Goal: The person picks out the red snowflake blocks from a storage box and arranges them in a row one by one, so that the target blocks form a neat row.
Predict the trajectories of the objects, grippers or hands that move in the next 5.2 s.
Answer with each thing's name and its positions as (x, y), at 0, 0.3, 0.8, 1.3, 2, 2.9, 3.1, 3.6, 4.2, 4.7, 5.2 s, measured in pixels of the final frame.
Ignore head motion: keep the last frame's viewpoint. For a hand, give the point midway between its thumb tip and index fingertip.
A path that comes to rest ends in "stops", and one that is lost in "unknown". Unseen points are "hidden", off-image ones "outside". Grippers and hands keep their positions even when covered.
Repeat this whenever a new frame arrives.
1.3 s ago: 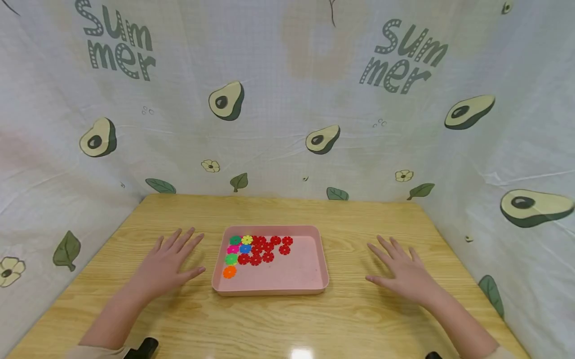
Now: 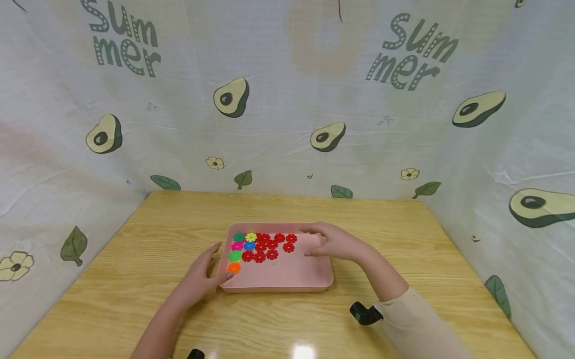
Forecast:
red snowflake block: (288, 247) (288, 247) (288, 247) (287, 247) (287, 250) (291, 252) (294, 252) (305, 251) (328, 243) (336, 243) (334, 244)
right hand: (303, 244) (296, 246) (291, 249) (288, 250) (288, 253) (293, 253) (295, 254) (307, 252) (330, 246) (339, 245) (336, 247)

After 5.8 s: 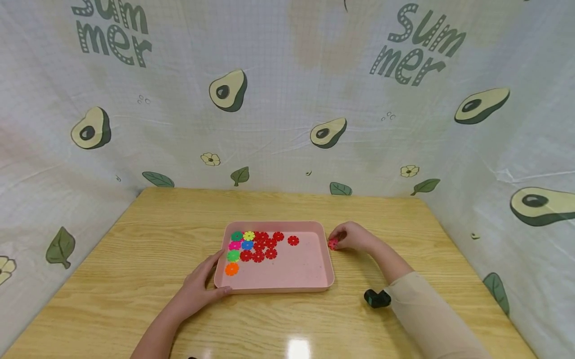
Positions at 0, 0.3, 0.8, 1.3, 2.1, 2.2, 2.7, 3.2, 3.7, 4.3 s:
red snowflake block: (293, 240) (293, 240) (293, 240) (293, 240) (290, 243) (289, 243) (290, 250) (289, 253) (290, 255) (297, 258)
right hand: (334, 247) (336, 247) (328, 233) (307, 236) (291, 245) (290, 246) (290, 254) (290, 257) (292, 259) (298, 260)

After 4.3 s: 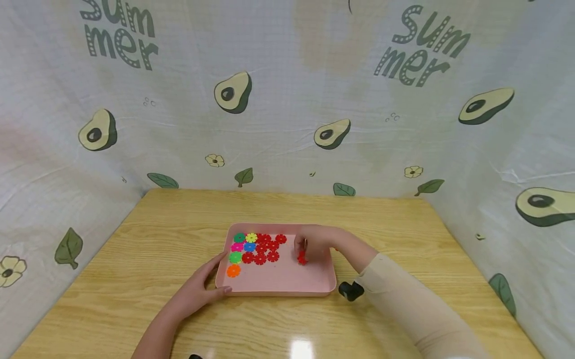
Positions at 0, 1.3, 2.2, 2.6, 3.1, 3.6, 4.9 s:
red snowflake block: (302, 258) (350, 244) stops
right hand: (303, 261) (352, 250) (353, 251) (354, 252) (348, 241) (317, 240) (281, 249)

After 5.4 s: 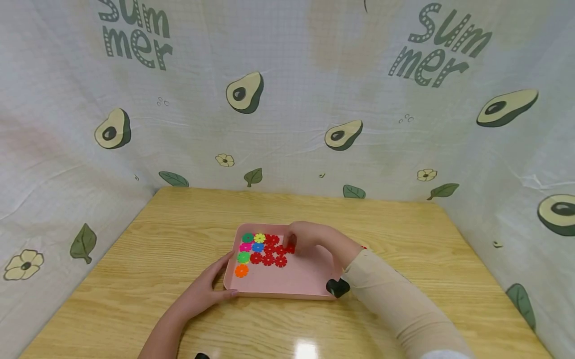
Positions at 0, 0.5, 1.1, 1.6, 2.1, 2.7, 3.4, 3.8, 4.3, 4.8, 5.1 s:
red snowflake block: (290, 249) (291, 252) (299, 255) (310, 255) (332, 249) (360, 245) (376, 250) stops
right hand: (291, 254) (291, 257) (299, 260) (311, 259) (334, 253) (360, 251) (376, 254) (379, 255) (378, 257) (378, 257) (374, 249)

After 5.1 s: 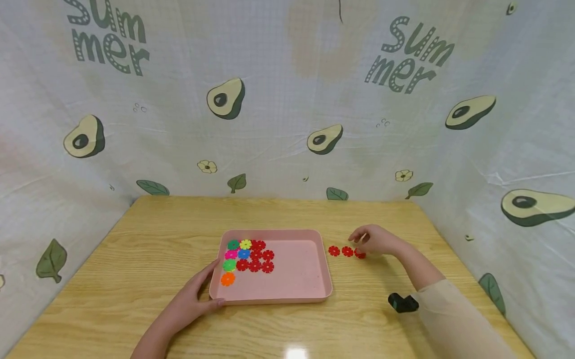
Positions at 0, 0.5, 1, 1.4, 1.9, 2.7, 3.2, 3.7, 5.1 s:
red snowflake block: (268, 254) (268, 254) (268, 254) (268, 254) (268, 254) (268, 255) (268, 257) (270, 257) (311, 256)
right hand: (357, 249) (335, 245) (310, 251) (292, 255) (278, 259) (269, 263) (269, 265) (271, 265) (311, 261)

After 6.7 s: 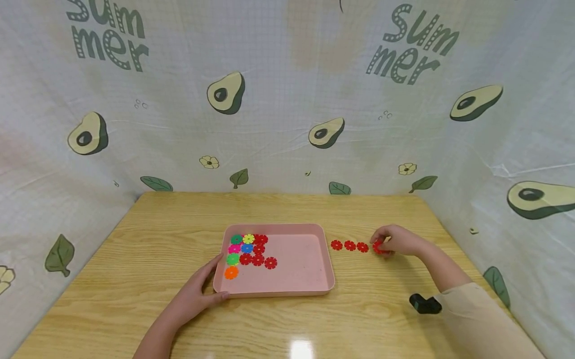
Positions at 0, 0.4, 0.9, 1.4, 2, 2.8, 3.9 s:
right hand: (379, 251) (379, 252) (377, 251) (376, 252) (376, 251) (344, 248) (288, 263)

